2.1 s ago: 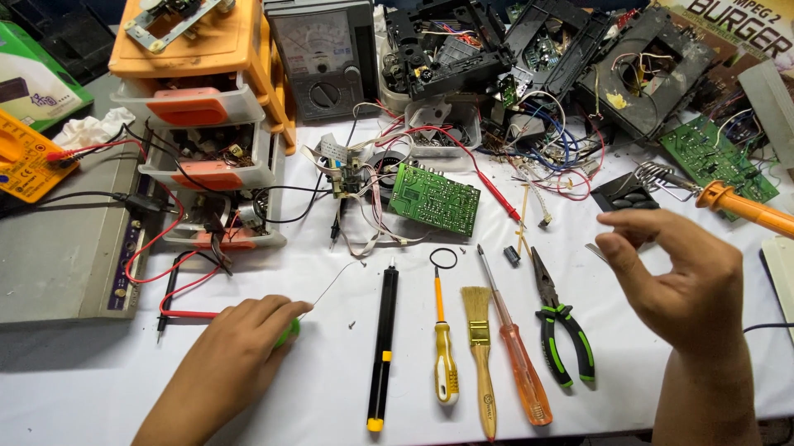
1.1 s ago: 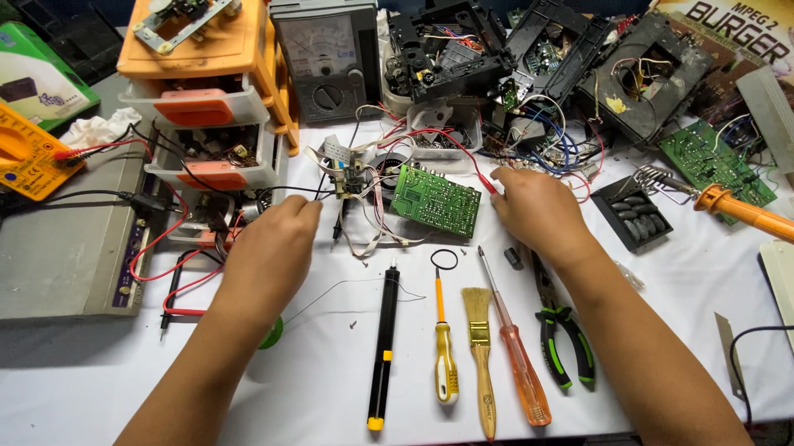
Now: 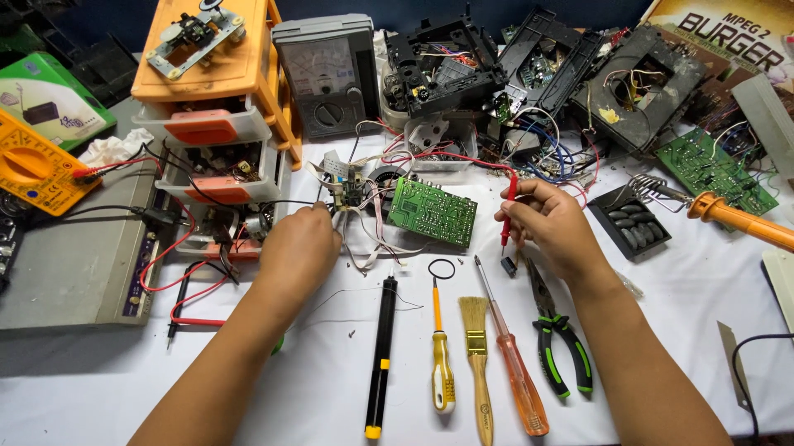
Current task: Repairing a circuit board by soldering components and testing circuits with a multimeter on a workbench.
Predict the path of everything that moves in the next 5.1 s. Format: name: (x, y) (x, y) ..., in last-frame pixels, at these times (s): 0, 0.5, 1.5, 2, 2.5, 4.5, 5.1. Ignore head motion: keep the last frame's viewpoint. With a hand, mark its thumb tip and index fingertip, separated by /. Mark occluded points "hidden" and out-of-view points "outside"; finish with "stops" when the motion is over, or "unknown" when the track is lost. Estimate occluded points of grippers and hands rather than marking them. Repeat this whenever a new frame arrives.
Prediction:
red multimeter probe: (509, 211) (501, 206) (468, 204) (456, 145) (425, 49) hidden (498, 193)
black multimeter probe: (335, 218) (260, 210) (398, 198) (355, 152) (327, 167) (361, 192) (380, 190)
left hand: (323, 233)/(317, 226) (257, 202)/(266, 177) (418, 214)/(418, 204) (361, 153)/(357, 139) (347, 178)/(339, 165) (381, 206)/(382, 195) (395, 202)/(400, 185)
right hand: (505, 209)/(501, 195) (498, 201)/(497, 186) (463, 213)/(464, 190) (448, 153)/(452, 93) (418, 42)/outside unknown

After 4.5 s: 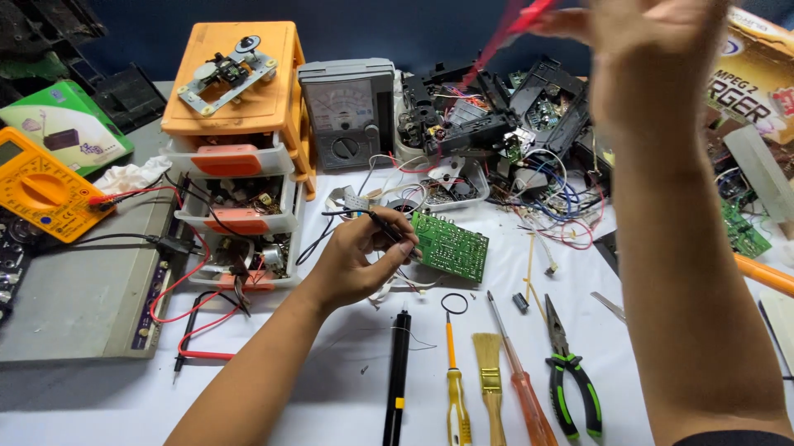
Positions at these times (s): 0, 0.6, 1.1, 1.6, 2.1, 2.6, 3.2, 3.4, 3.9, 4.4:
red multimeter probe: hidden (519, 234) (499, 245) (500, 249) (493, 252) (493, 252) (492, 253) (493, 251) (547, 203) (532, 222)
black multimeter probe: (390, 230) (405, 228) (420, 235) (420, 236) (424, 239) (425, 241) (426, 241) (425, 240) (412, 216) (439, 219)
left hand: (408, 245)/(409, 234) (420, 240)/(424, 223) (439, 251)/(440, 240) (437, 251)/(438, 238) (439, 252)/(440, 240) (440, 254)/(441, 242) (442, 256)/(443, 245) (439, 254)/(442, 241) (430, 234)/(436, 214) (437, 224)/(446, 216)

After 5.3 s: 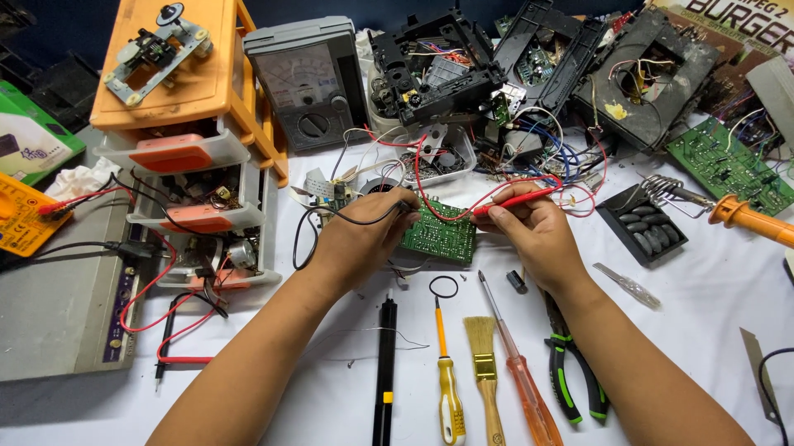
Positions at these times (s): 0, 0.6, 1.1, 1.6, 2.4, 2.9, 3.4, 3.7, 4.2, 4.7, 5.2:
red multimeter probe: (512, 202) (503, 210) (500, 214) (498, 217) (499, 216) (499, 216) (499, 216) (502, 214) (504, 210) (514, 205) (516, 205)
right hand: (493, 208)/(494, 199) (483, 217)/(485, 208) (479, 223)/(479, 216) (478, 227)/(479, 220) (478, 228)/(476, 223) (479, 227)/(477, 223) (479, 226)/(479, 219) (478, 224)/(478, 217) (480, 219)/(480, 211) (492, 213)/(494, 208) (493, 209)/(495, 203)

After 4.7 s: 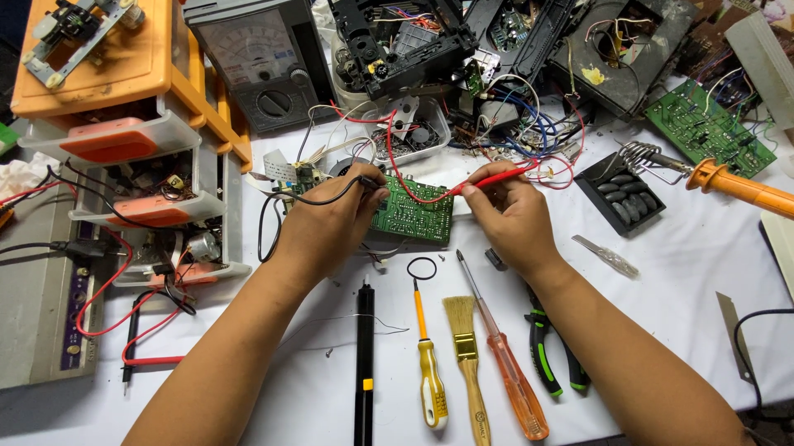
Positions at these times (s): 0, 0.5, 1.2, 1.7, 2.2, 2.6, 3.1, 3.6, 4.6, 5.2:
red multimeter probe: (490, 180) (491, 179) (478, 189) (477, 190) (468, 197) (469, 198) (467, 201) (465, 204) (471, 195) (472, 194)
right hand: (468, 189)/(469, 185) (468, 185)/(470, 179) (454, 199)/(457, 191) (453, 200)/(455, 194) (440, 207)/(442, 199) (446, 209)/(447, 201) (448, 213)/(449, 206) (449, 219)/(447, 210) (446, 207)/(449, 198) (448, 206)/(450, 197)

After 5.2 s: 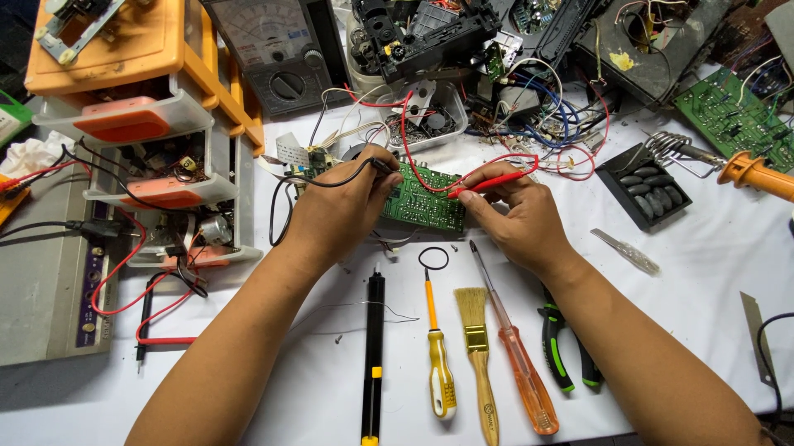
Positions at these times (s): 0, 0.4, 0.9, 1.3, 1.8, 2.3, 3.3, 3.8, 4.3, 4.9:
red multimeter probe: (489, 183) (504, 174) (494, 180) stops
right hand: (463, 194)/(466, 186) (481, 183)/(483, 178) (469, 191)/(472, 183) (466, 189)/(469, 181) (464, 191)/(467, 184) (465, 193)/(467, 184) (465, 193)/(465, 187) (466, 192)/(466, 184) (466, 195)/(466, 187) (465, 197)/(466, 191)

